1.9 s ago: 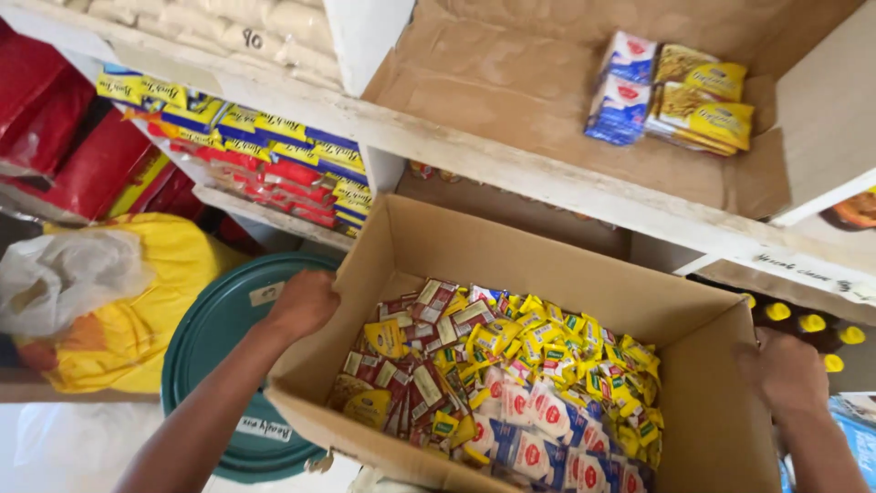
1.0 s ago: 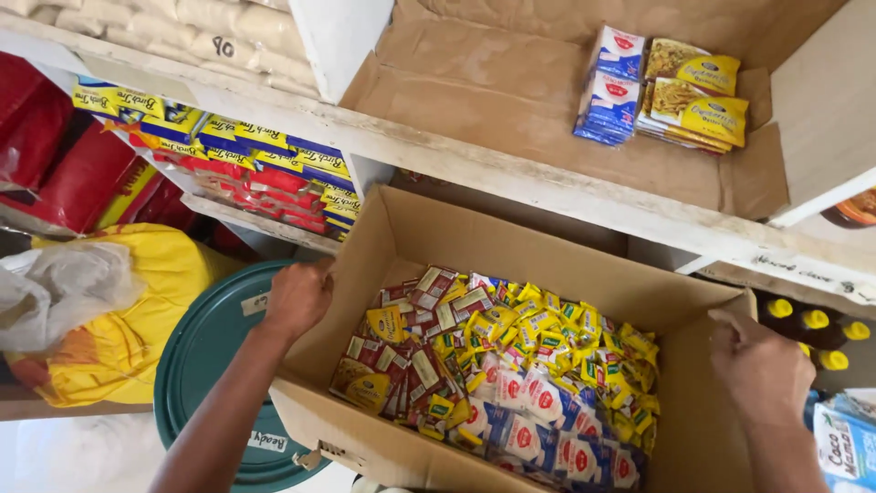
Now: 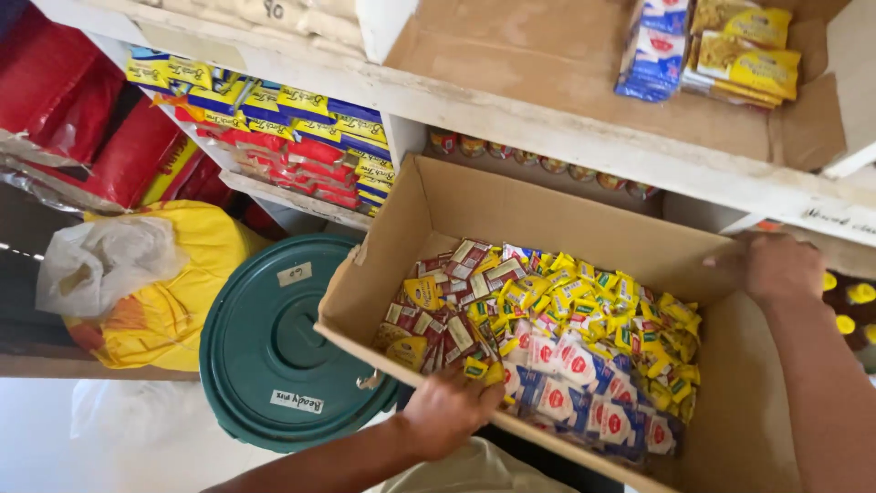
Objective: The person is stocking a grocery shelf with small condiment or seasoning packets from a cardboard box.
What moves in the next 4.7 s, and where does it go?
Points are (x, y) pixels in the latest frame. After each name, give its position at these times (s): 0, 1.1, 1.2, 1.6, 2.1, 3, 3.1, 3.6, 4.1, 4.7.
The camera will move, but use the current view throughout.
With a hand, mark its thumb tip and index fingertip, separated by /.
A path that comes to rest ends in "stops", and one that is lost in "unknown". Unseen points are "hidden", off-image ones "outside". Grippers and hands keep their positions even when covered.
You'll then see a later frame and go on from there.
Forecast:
open cardboard box of sachets: (547, 329) (517, 285) (512, 286) (504, 276) (505, 283) (535, 280) stops
blue-white Ajinomoto sachet strip: (561, 360) (561, 360) (561, 360) (561, 360) (561, 360) (561, 360) (561, 360) (575, 346) (580, 318) (578, 272)
left hand: (478, 415)/(487, 398) (357, 228)/(329, 222) (353, 240)/(337, 241) (350, 235)/(336, 237) (351, 239)/(341, 238) (493, 290)/(493, 288) (507, 311)/(508, 310) (549, 374)/(553, 346) (557, 385)/(563, 365) (591, 269)/(593, 251)
right hand: (707, 264)/(743, 239) (712, 271)/(755, 276) (710, 268)/(749, 266) (733, 248)/(760, 246) (713, 267)/(740, 250) (667, 440)/(663, 399) (656, 422)/(646, 383) (586, 341)/(574, 318) (586, 332)/(579, 312) (583, 288)/(573, 270)

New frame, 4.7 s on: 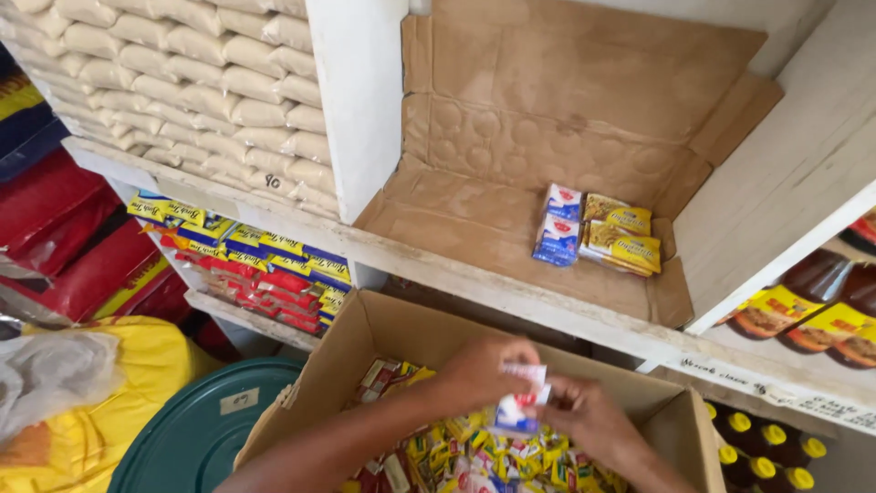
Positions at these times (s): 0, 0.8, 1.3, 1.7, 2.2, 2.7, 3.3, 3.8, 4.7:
blue-white Ajinomoto sachet strip: (520, 397) (544, 388) (535, 412) (564, 258) (585, 169) (568, 197) (565, 214) (572, 230) (572, 230)
left hand: (531, 395)/(532, 379) (520, 370)/(535, 366) (532, 400)/(529, 405) (555, 275)/(556, 266) (571, 162)/(579, 172) (556, 187)/(551, 192) (551, 206)/(543, 209) (549, 206)/(533, 210) (515, 440)/(518, 442)
right hand: (527, 414)/(519, 396) (573, 388)/(566, 374) (562, 397)/(569, 353) (596, 242)/(597, 254) (597, 173)/(600, 166) (583, 193)/(587, 197) (580, 216)/(589, 221) (588, 215)/(603, 215) (521, 485)/(518, 484)

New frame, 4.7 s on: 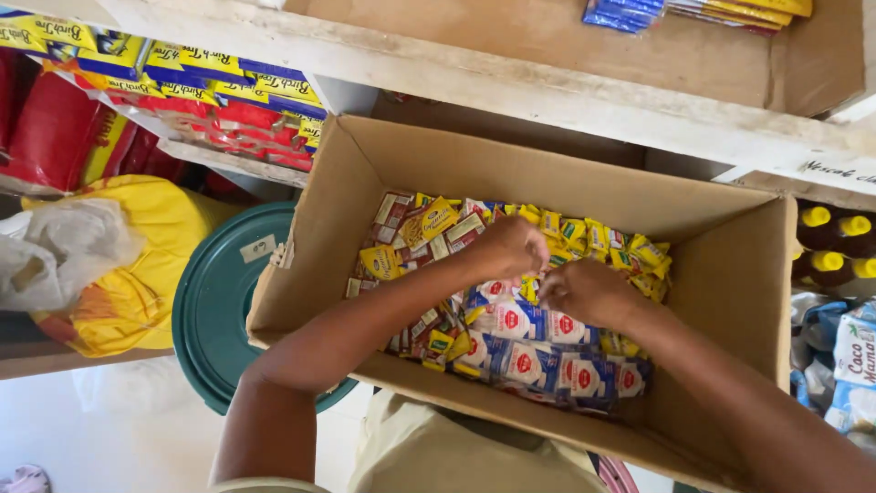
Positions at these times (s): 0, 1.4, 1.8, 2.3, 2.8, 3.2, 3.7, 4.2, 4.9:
Ajinomoto sachet strip with panda print: (527, 294) (539, 231) (520, 227) (531, 237) (542, 232) (554, 241) (550, 238) (582, 198) outside
left hand: (542, 262)/(546, 261) (528, 218)/(530, 215) (483, 189)/(496, 182) (484, 248)/(487, 240) (517, 257)/(542, 277) (522, 215)/(538, 225) (534, 231)/(538, 228) (542, 207)/(542, 202) outside
right hand: (549, 304)/(546, 301) (527, 273)/(519, 260) (542, 282)/(535, 267) (581, 244)/(581, 242) (579, 253)/(579, 243) (567, 299)/(555, 263) (571, 251)/(568, 238) (598, 218)/(594, 208) outside

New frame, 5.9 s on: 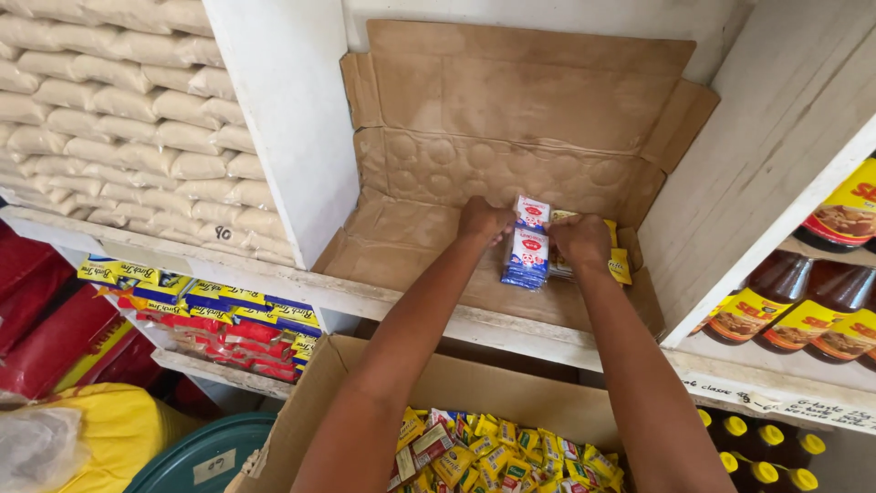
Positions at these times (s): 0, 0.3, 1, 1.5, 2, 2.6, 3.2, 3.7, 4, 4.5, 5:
Ajinomoto sachet strip with panda print: (531, 231) (527, 231) (496, 264) stops
blue-white Ajinomoto sachet strip: hidden hidden hidden outside outside outside outside outside (484, 460) (496, 441) (488, 357)
left hand: (516, 215)/(506, 227) (515, 218)/(506, 227) (512, 199)/(495, 216) (522, 351)/(512, 354) (462, 443)/(457, 448) outside outside outside/(501, 491) (493, 465)/(494, 436) (494, 461)/(497, 452) (480, 360)/(491, 365)
right hand: (546, 225)/(553, 233) (544, 228)/(552, 236) (570, 205)/(581, 203) (537, 393)/(544, 381) (521, 461)/(521, 447) (521, 485)/(524, 470) outside/(507, 490) outside (494, 482)/(490, 469) (508, 443)/(506, 436) (525, 359)/(517, 357)

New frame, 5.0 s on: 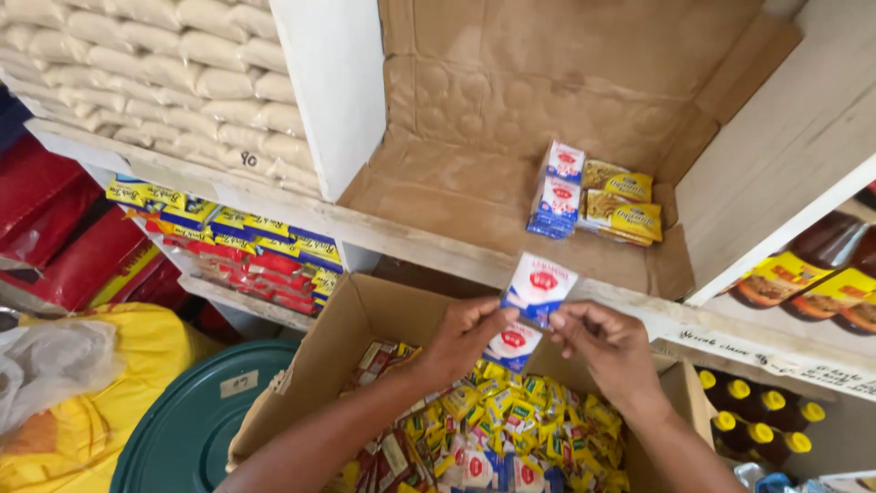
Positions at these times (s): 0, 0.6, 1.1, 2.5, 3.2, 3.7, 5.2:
blue-white Ajinomoto sachet strip: (527, 314) (520, 149) (515, 176) (515, 197) (514, 202) stops
left hand: (514, 318)/(524, 324) (506, 142)/(509, 147) (505, 169)/(491, 175) (495, 170)/(494, 167) (535, 186)/(531, 179) (515, 400)/(515, 398) (483, 488)/(484, 474)
right hand: (560, 320)/(551, 317) (543, 147)/(544, 148) (544, 158)/(555, 151) (544, 166)/(539, 169) (547, 213)/(551, 202) (535, 402)/(532, 393) (520, 482)/(512, 448)

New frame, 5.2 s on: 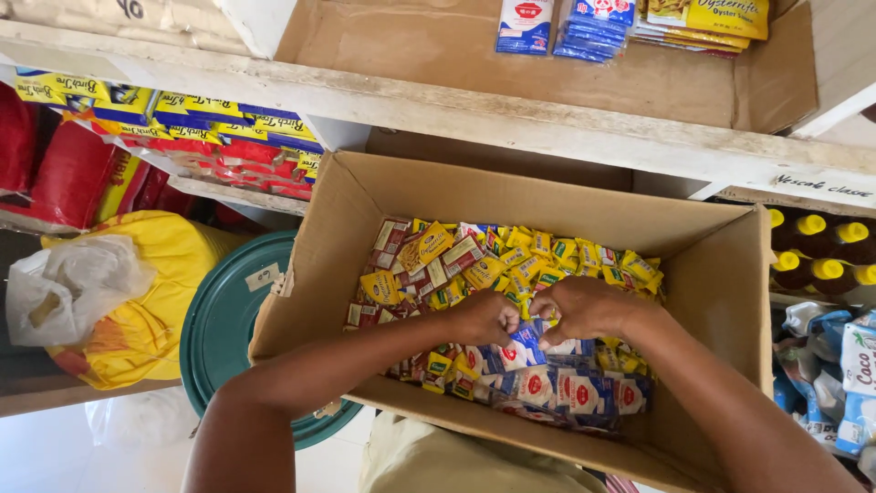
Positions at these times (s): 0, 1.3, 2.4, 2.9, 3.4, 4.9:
blue-white Ajinomoto sachet strip: (527, 342) (533, 243) outside outside outside outside
left hand: (507, 349)/(508, 337) (524, 242)/(553, 201) outside outside outside (554, 120)/(553, 120)
right hand: (545, 350)/(536, 315) (546, 256)/(545, 243) outside outside outside (581, 161)/(579, 146)

